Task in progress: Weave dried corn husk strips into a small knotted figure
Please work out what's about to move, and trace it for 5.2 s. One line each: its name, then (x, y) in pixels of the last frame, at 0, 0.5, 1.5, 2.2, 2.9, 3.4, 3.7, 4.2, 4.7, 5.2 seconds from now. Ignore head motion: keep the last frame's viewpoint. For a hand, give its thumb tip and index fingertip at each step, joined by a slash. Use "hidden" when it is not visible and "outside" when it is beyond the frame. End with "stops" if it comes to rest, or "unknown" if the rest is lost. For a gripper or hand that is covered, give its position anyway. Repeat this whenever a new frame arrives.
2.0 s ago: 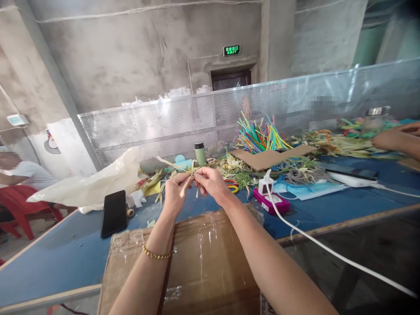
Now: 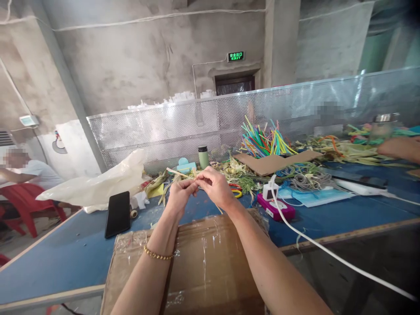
knotted corn husk strips: (193, 179) (192, 177) (195, 179) (195, 183) (196, 184) (198, 185) (198, 190) (205, 187) (200, 185) (203, 188)
left hand: (201, 184)/(198, 191) (195, 180)/(193, 187) (198, 182)/(196, 189) (197, 182)/(198, 189) (201, 189)/(198, 197) (201, 186)/(198, 193) (203, 194)/(202, 200) (207, 190)/(203, 199) (207, 192)/(205, 190) (206, 192)/(204, 195)
right hand: (196, 181)/(197, 184) (199, 175)/(197, 178) (197, 180)/(199, 181) (196, 180)/(200, 184) (195, 181)/(199, 185) (198, 179)/(204, 184) (200, 175)/(203, 184) (200, 178)/(203, 180) stops

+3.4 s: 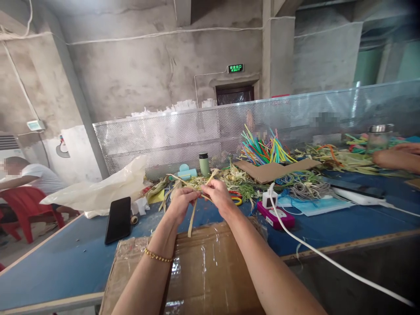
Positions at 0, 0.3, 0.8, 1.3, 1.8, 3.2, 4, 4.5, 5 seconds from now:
knotted corn husk strips: (199, 192) (199, 197) (205, 194) (201, 192) (204, 195) (197, 189) (194, 189) (193, 188) (191, 187)
left hand: (202, 193)/(199, 201) (204, 202)/(203, 207) (208, 197)/(203, 206) (208, 199)/(205, 198) (206, 199)/(205, 202) (200, 194)/(201, 190) (196, 189)/(193, 190) (197, 187)/(192, 189) (193, 187)/(188, 187)
right hand: (199, 186)/(205, 191) (201, 182)/(204, 191) (201, 186)/(204, 187) (201, 187)/(203, 187) (202, 183)/(205, 185) (197, 184)/(199, 185) (196, 188)/(198, 192) (197, 189)/(196, 193) (207, 187)/(193, 186)

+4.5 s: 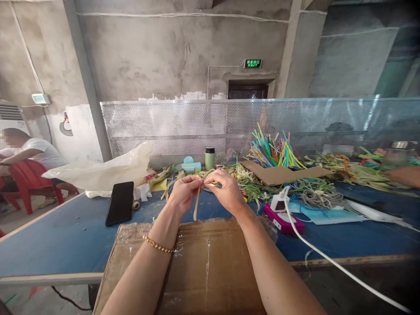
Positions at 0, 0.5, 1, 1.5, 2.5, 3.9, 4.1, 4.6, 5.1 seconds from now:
knotted corn husk strips: (202, 181) (199, 179) (196, 183) (190, 188) (204, 183) (206, 183) (205, 183) (204, 182) (203, 184)
left hand: (206, 180)/(201, 181) (201, 179)/(196, 179) (197, 180)/(193, 178) unknown
right hand: (206, 182)/(205, 187) (216, 181)/(202, 179) (198, 186)/(194, 187) (196, 185)/(196, 191) (206, 183)/(206, 183) (208, 184)/(210, 180) (207, 184)/(210, 180) (207, 185)/(207, 184) (206, 186)/(205, 188)

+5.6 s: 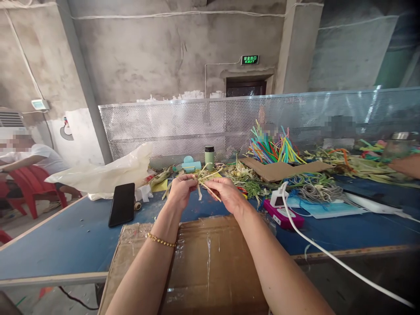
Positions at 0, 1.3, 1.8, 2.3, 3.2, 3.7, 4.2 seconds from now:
right hand: (203, 182)/(209, 191) (206, 182)/(205, 185) (205, 186)/(204, 183) (206, 188)/(204, 189) (205, 177)/(200, 183) (205, 177)/(202, 183) (203, 182)/(201, 180)

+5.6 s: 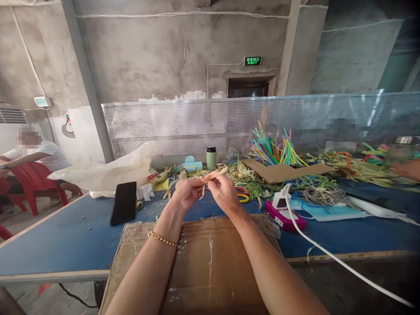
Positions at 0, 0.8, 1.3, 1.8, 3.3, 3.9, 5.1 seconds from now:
left hand: (206, 184)/(204, 182) (208, 189)/(210, 182) (210, 194)/(215, 180) (211, 193)/(217, 182) (208, 190)/(215, 179) (212, 189)/(214, 179) (207, 183)/(203, 187)
right hand: (210, 183)/(206, 181) (212, 180)/(210, 182) (213, 182)/(212, 183) (212, 183)/(212, 183) (211, 187)/(212, 186) (212, 185)/(213, 185) (217, 179)/(219, 183)

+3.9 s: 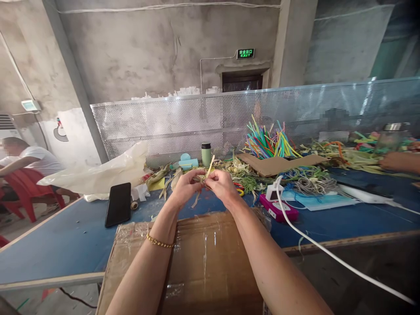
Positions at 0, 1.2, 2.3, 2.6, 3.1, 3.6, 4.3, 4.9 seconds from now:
left hand: (205, 186)/(207, 175) (199, 180)/(196, 184) (202, 177)/(201, 179) (202, 179)/(204, 176) (204, 177)/(204, 178) stops
right hand: (206, 182)/(206, 181) (210, 175)/(212, 179) (204, 176)/(203, 178) (205, 177)/(205, 180) (207, 175)/(209, 177) (207, 170)/(212, 174) (210, 164)/(217, 171) (210, 165)/(219, 173)

